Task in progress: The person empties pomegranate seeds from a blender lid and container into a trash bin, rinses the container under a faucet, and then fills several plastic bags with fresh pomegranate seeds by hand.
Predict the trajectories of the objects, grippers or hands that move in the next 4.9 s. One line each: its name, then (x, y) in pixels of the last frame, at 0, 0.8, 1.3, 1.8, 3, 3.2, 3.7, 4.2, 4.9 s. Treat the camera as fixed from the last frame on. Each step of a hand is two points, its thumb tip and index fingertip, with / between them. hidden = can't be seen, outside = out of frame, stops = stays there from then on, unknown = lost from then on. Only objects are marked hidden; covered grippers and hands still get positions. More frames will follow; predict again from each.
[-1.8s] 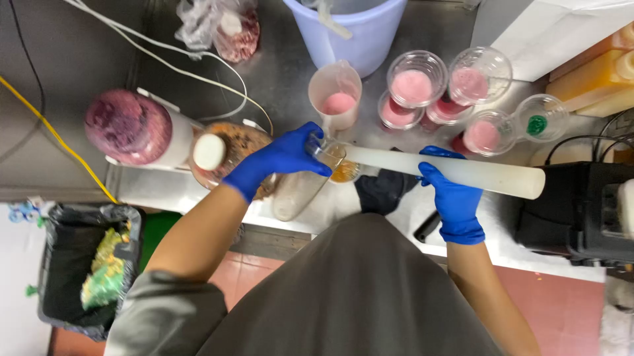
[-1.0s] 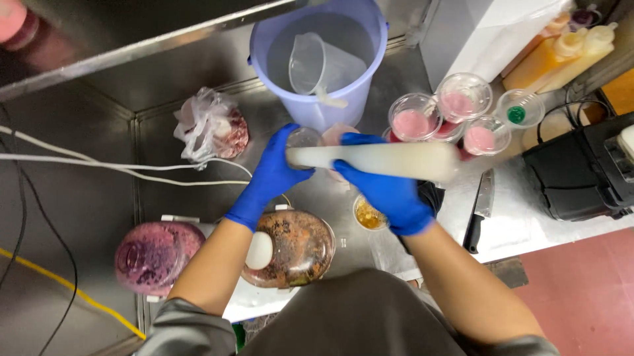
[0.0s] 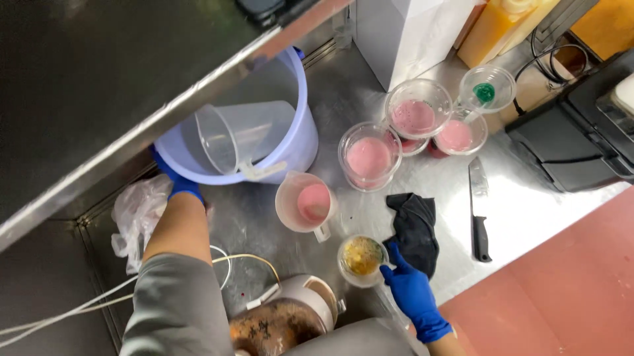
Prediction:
small cup with orange juice: (363, 260) (367, 271) outside hidden hidden hidden hidden hidden hidden
black cloth: (414, 232) (414, 232) (414, 232) (414, 232) (414, 232) (414, 232) (372, 231) (350, 285) (374, 270)
juicer with orange pulp: (285, 321) (285, 321) (285, 321) (285, 321) (285, 321) (285, 321) (285, 321) (276, 324) (253, 288)
left hand: (199, 137)/(168, 128) (228, 177)/(217, 165) (323, 266)/(328, 246) (532, 228)/(522, 203) (425, 287)/(410, 281) (397, 312)/(386, 306) outside outside (266, 322)/(254, 334)
right hand: (383, 271)/(392, 251) (391, 275)/(386, 260) outside unknown

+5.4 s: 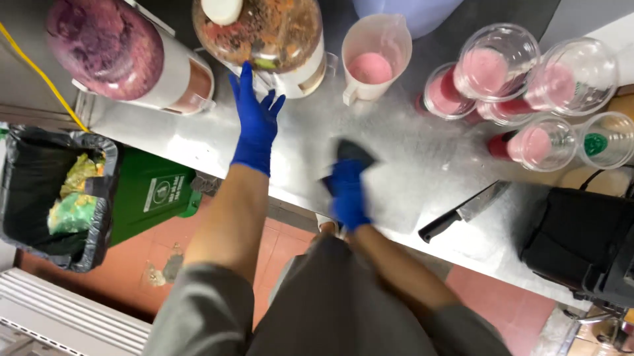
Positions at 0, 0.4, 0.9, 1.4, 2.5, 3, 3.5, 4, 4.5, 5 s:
black cloth: (350, 163) (321, 175) (392, 150) (392, 150) (392, 150) (392, 150) (392, 150) (392, 150) (380, 154) (397, 158)
juicer with orange pulp: (266, 42) (258, 45) (257, 33) (267, 31) outside outside outside stops
white juicer base with pink pulp: (180, 81) (180, 81) (180, 81) (180, 81) (155, 81) (149, 90) (153, 99) (209, 116) stops
clear purple juicer lid: (105, 47) (105, 47) (91, 48) (111, 48) (120, 67) (139, 83) (145, 91) stops
black-handled knife: (463, 212) (463, 212) (463, 212) (463, 212) (463, 212) (463, 212) (463, 212) (463, 212) (463, 212) (469, 238)
left hand: (250, 75)/(235, 76) (222, 187)/(216, 173) (72, 54)/(47, 45) outside (53, 43)/(57, 33) (55, 65)/(78, 59) (84, 74)/(107, 66) (154, 143)/(159, 135) (302, 187)/(305, 175) (398, 162)/(408, 148)
right hand: (336, 188)/(338, 164) (314, 192)/(315, 172) (260, 98)/(253, 22) (248, 79)/(245, 9) (145, 14)/outside outside (185, 85)/(206, 65) (317, 136)/(327, 127) (362, 168)/(383, 151) (447, 248)/(459, 245)

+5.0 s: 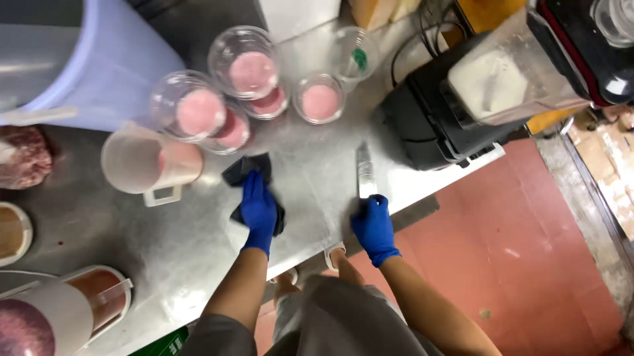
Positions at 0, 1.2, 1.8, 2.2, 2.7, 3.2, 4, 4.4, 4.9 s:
black cloth: (253, 190) (332, 185) (164, 309) (228, 252) outside (226, 267) (54, 255) (273, 257) (329, 224)
black-handled knife: (367, 188) (443, 220) (380, 183) (392, 153) (372, 188) (377, 171) stops
left hand: (269, 185)/(264, 169) (341, 199)/(343, 184) (166, 313)/(141, 310) (225, 278)/(220, 256) outside (214, 275)/(210, 261) outside outside outside
right hand: (358, 212)/(364, 201) (432, 266)/(442, 254) (380, 224)/(382, 214) (370, 191)/(374, 186) (314, 234)/(310, 229) (206, 292)/(197, 270) (59, 269)/(45, 262) (296, 268)/(270, 263) (353, 240)/(342, 218)

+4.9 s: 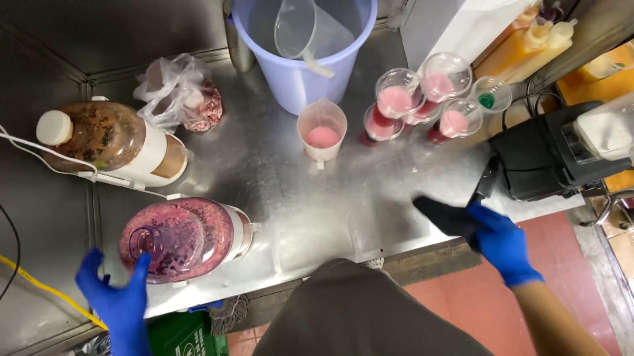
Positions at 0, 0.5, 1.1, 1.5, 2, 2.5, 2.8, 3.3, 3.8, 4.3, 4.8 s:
black cloth: (448, 218) (412, 155) stops
white juicer base with pink pulp: (236, 232) (261, 228) (304, 224) (287, 222) stops
clear purple juicer lid: (176, 240) (216, 238) (281, 221) (271, 222) stops
plastic bag of pomegranate seeds: (180, 94) (180, 94) (180, 94) (180, 94) (185, 97) (174, 91) (229, 129) (369, 176) (394, 183) (391, 198) (397, 180)
left hand: (151, 259)/(113, 252) (203, 236)/(168, 216) (271, 218)/(230, 198) (201, 177)/(192, 174) (194, 121)/(167, 83) (112, 42)/(112, 40) (149, 49)/(155, 37) (393, 141)/(400, 117) (420, 176)/(422, 167) (378, 195)/(375, 185) (435, 201)/(419, 187)
right hand: (481, 227)/(476, 207) (385, 210)/(384, 199) (417, 206)/(414, 202) (344, 220)/(336, 213) (406, 267)/(396, 256) (410, 257)/(396, 246) (420, 241)/(405, 227) (411, 225)/(423, 176) (443, 181)/(442, 169) (475, 211)/(460, 202) (440, 198)/(429, 194)

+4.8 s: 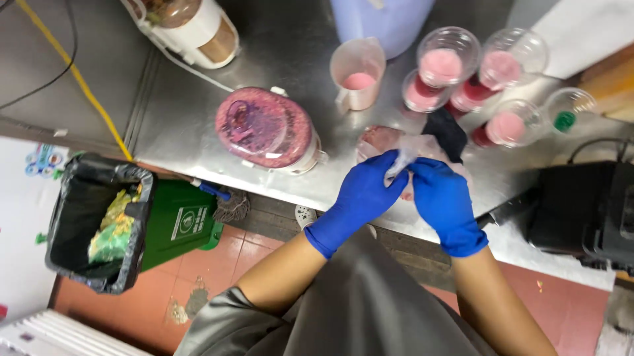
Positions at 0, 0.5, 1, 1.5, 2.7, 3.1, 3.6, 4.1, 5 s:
white juicer base with pink pulp: (305, 153) (305, 153) (271, 144) (187, 140) (187, 140) (187, 140) hidden hidden hidden
clear purple juicer lid: (263, 127) (263, 127) (260, 128) (237, 120) (174, 189) (67, 224) (34, 217) outside outside
left hand: (404, 176)/(397, 156) (258, 173)/(215, 135) (257, 167)/(220, 122) (243, 160)/(239, 146) (107, 208)/(143, 184) (55, 248)/(54, 236) (49, 218)/(47, 211) (59, 212)/(74, 208) (29, 243)/(32, 231)
right hand: (416, 180)/(409, 172) (413, 156)/(413, 144) (266, 91)/(286, 98) (219, 107)/(228, 100) (209, 150)/(201, 148) (55, 199)/(58, 195) (2, 217)/(6, 200) (14, 242)/outside outside

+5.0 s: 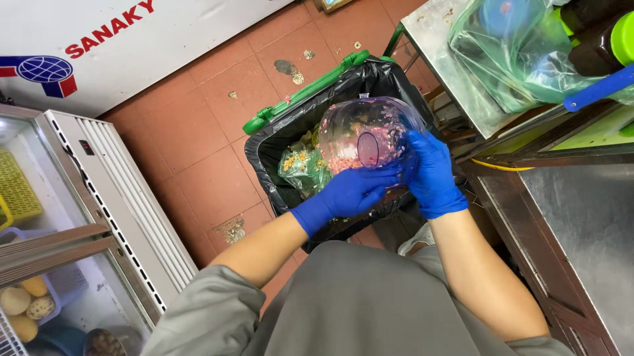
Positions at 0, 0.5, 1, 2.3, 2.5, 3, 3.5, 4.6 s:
clear purple juicer lid: (369, 138) (357, 143) (356, 135) (368, 163) (364, 173) (367, 150) (408, 152) (400, 183)
left hand: (380, 190)/(394, 178) (355, 160)/(353, 135) (372, 166)/(372, 151) (373, 150)/(380, 140) (393, 177)/(391, 179) (352, 155)/(372, 154) (317, 154)/(329, 154) (393, 179)/(402, 170)
right hand: (414, 135)/(401, 120) (362, 151)/(379, 116) (353, 146)/(371, 109) (411, 147)/(394, 141) (405, 150)/(388, 145) (390, 158)/(401, 132) (442, 164)/(444, 137) (445, 165)/(428, 157)

